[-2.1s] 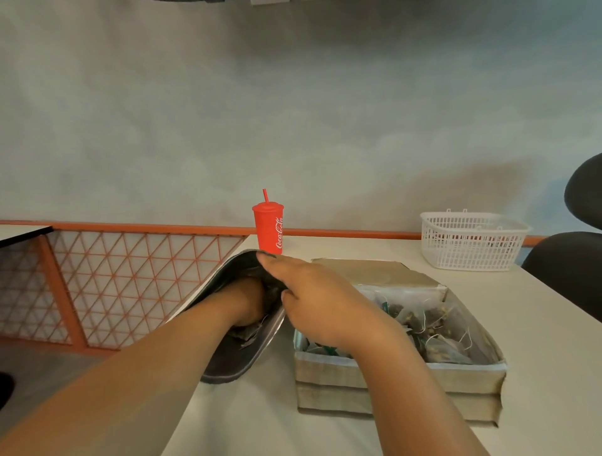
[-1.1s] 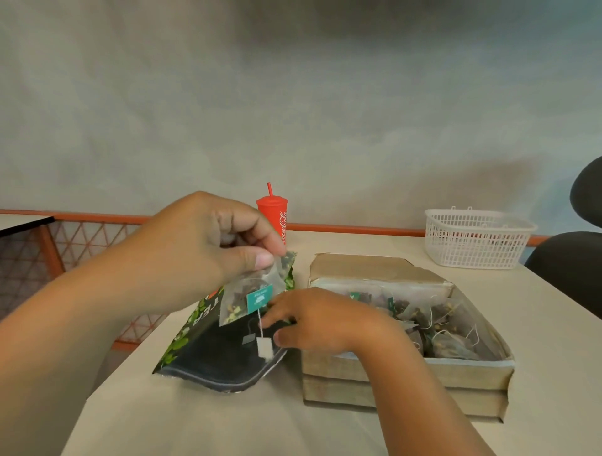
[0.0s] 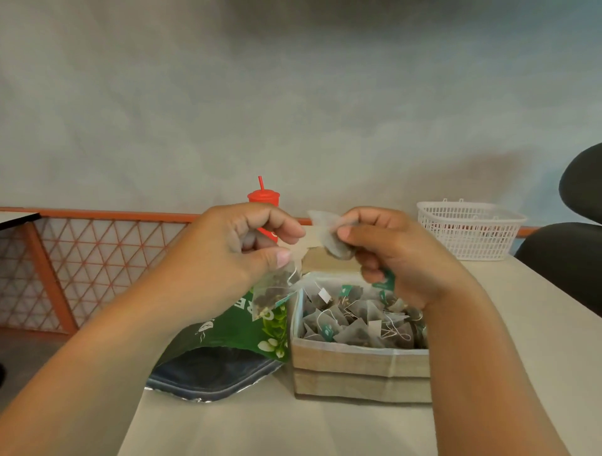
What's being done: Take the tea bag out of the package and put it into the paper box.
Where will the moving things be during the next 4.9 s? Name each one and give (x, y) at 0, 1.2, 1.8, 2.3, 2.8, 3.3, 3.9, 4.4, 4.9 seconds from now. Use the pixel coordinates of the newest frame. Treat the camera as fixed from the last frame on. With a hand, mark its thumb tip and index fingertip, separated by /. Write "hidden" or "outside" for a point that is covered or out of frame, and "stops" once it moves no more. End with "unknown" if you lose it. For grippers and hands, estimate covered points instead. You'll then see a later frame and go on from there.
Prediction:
green tea pouch: (226, 338) (226, 338) (240, 311) (254, 293) (235, 303) (243, 307) (278, 281) (239, 294) (209, 313)
pyramid tea bag: (273, 285) (326, 263) hidden hidden hidden hidden hidden hidden hidden
pyramid tea bag: hidden hidden hidden hidden hidden hidden (251, 294) (204, 301) (189, 316)
pyramid tea bag: hidden hidden hidden hidden hidden hidden (263, 263) (236, 242) (219, 236)
left hand: (293, 253)/(312, 242) (308, 253)/(315, 241) (209, 337)/(229, 303) (245, 244)/(251, 236) (264, 283)/(269, 271) (258, 292)/(263, 281) (264, 262)/(275, 265) (240, 245)/(258, 230) (225, 242)/(234, 226)
right hand: (334, 236)/(336, 242) (327, 276)/(322, 262) (337, 283)/(319, 265) (283, 279)/(255, 246) (283, 287)/(248, 242) (290, 288)/(254, 239) (303, 271)/(287, 220) (273, 281)/(257, 234) (252, 308)/(233, 263)

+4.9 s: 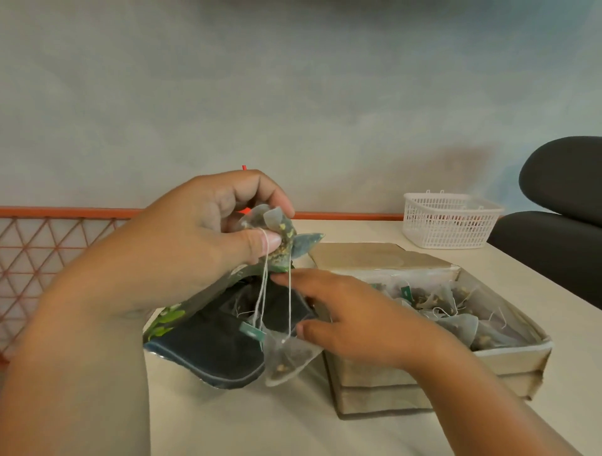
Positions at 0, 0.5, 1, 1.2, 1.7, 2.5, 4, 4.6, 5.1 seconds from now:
green tea pouch: (221, 329) (266, 327) (266, 327) (266, 327) (266, 327) (266, 327) (266, 327) (266, 327) (262, 305)
pyramid tea bag: (285, 356) (292, 358) (354, 331) (430, 284) (467, 247) (385, 303) hidden hidden hidden
pyramid tea bag: (276, 235) (271, 234) (288, 220) (330, 221) (363, 232) (366, 226) (388, 239) (442, 216) (497, 242)
left hand: (283, 242)/(298, 221) (281, 238)/(300, 219) (297, 228)/(304, 206) (334, 228)/(344, 208) (340, 235)/(362, 226) (356, 238)/(360, 218) (369, 241)/(382, 220) (331, 284)/(340, 241) (273, 366)/(293, 280)
right hand: (291, 321)/(260, 267) (315, 338)/(280, 327) (314, 283)/(300, 294) (386, 215)/(369, 236) (426, 194)/(410, 200) (371, 260)/(352, 233) (375, 253)/(365, 215) (427, 215)/(433, 203) (496, 235)/(492, 230)

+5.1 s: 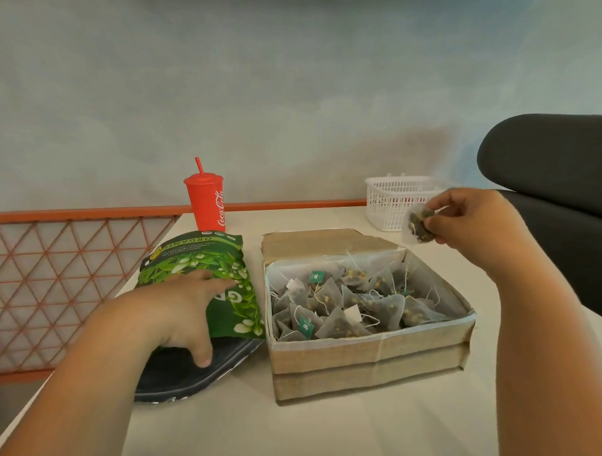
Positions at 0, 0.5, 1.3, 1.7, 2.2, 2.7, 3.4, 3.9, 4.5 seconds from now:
green tea pouch: (202, 301) (204, 289) (213, 293) (197, 294) (177, 272) (178, 285) (160, 326) (199, 314) (199, 314)
pyramid tea bag: (420, 224) (419, 292) hidden hidden hidden hidden hidden hidden hidden
pyramid tea bag: hidden hidden hidden hidden hidden hidden (158, 289) (217, 247) (234, 245)
pyramid tea bag: hidden hidden hidden hidden hidden hidden (212, 238) (247, 182) (250, 169)
left hand: (208, 361)/(236, 273) (185, 244)/(220, 216) (231, 258)/(256, 253) (213, 291)/(218, 281) (225, 282)/(223, 256) (222, 284)/(218, 275) (210, 216)/(214, 236) (232, 176)/(243, 192) (236, 169)/(253, 177)
right hand: (425, 216)/(421, 211) (337, 219)/(328, 221) (254, 255)/(226, 212) (248, 262)/(217, 215) (245, 268)/(208, 218) (249, 264)/(217, 215) (236, 290)/(206, 252) (227, 328)/(200, 328) (194, 343)/(166, 351)

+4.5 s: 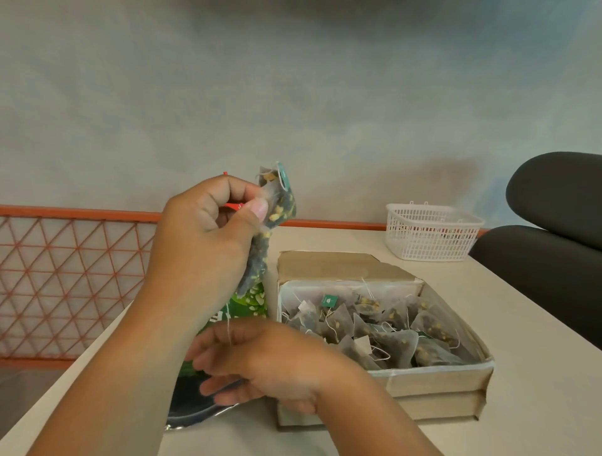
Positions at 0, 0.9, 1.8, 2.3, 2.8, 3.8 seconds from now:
green tea pouch: (221, 324) (221, 324) (221, 324) (221, 324) (207, 314) (234, 290)
pyramid tea bag: (252, 266) (298, 283) hidden hidden hidden hidden
pyramid tea bag: (275, 197) (266, 214) (297, 246) (357, 251) (391, 278) (343, 329)
left hand: (261, 195)/(276, 204) (259, 206)/(267, 217) (289, 237)/(293, 248) (267, 356)/(273, 285) (208, 386)/(255, 302) (234, 225)/(248, 221)
right hand: (204, 356)/(177, 361) (296, 276)/(288, 280) (298, 257)/(294, 229) (364, 249)/(358, 239) (398, 272)/(392, 267) (320, 270)/(302, 265)

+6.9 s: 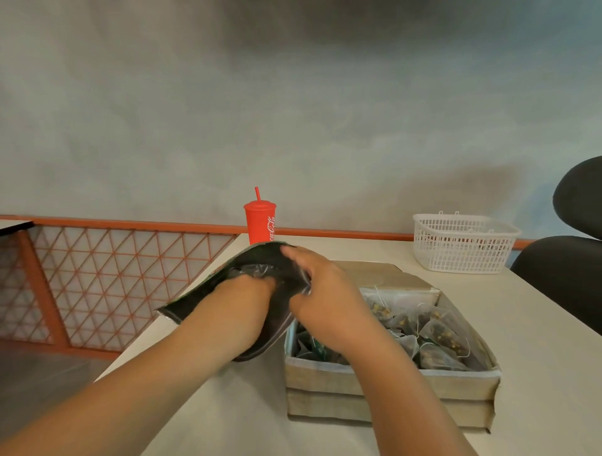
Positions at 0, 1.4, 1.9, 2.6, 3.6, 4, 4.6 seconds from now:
green tea pouch: (245, 296) (217, 323) (240, 327) stops
pyramid tea bag: hidden (288, 254) (286, 252) (316, 248) (407, 296) hidden hidden
pyramid tea bag: hidden (266, 267) (264, 265) (292, 269) (300, 279) (304, 276) (342, 265)
left hand: (254, 293)/(268, 278) (280, 237)/(287, 228) (276, 239)/(287, 221) (301, 242)/(306, 238) (304, 258)/(318, 250) (306, 258)/(318, 249) (313, 303)/(328, 264)
right hand: (293, 295)/(276, 240) (246, 343)/(248, 333) (235, 350)/(234, 347) (299, 258)/(298, 243) (419, 267)/(414, 251) (286, 292)/(286, 272) (348, 257)/(349, 259)

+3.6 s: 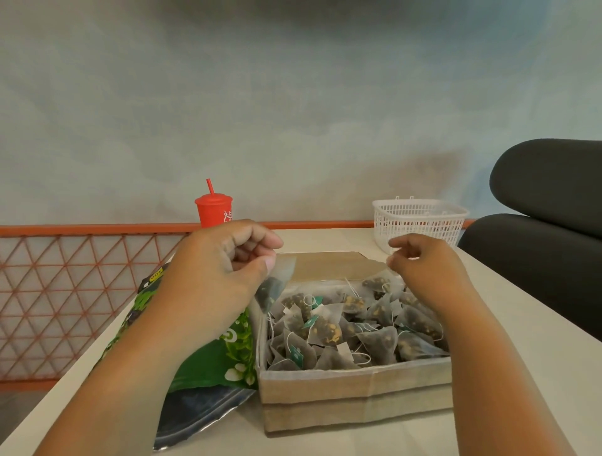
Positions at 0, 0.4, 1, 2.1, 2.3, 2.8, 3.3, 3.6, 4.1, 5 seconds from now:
green tea pouch: (207, 353) (207, 353) (207, 353) (175, 324) (176, 317) (207, 323) (218, 319) (216, 312) (213, 322) (188, 338)
pyramid tea bag: (273, 282) (278, 278) (319, 260) (357, 275) (354, 288) (327, 312) (296, 351) (288, 354) (288, 354) hidden
left hand: (275, 257)/(291, 246) (277, 256)/(292, 245) (288, 306)/(301, 261) (206, 384)/(250, 308) (212, 334)/(250, 291) (208, 287)/(244, 250) (205, 269)/(237, 241) (211, 256)/(234, 235) (226, 244)/(251, 225) (234, 309)/(240, 295)
right hand: (391, 254)/(384, 238) (256, 298)/(254, 275) (323, 250)/(325, 254) (357, 259)/(354, 271) (358, 276)/(355, 285) (326, 296)/(325, 298) (301, 333)/(285, 329) (294, 321)/(265, 328) (257, 274)/(238, 257) (234, 313)/(203, 242)

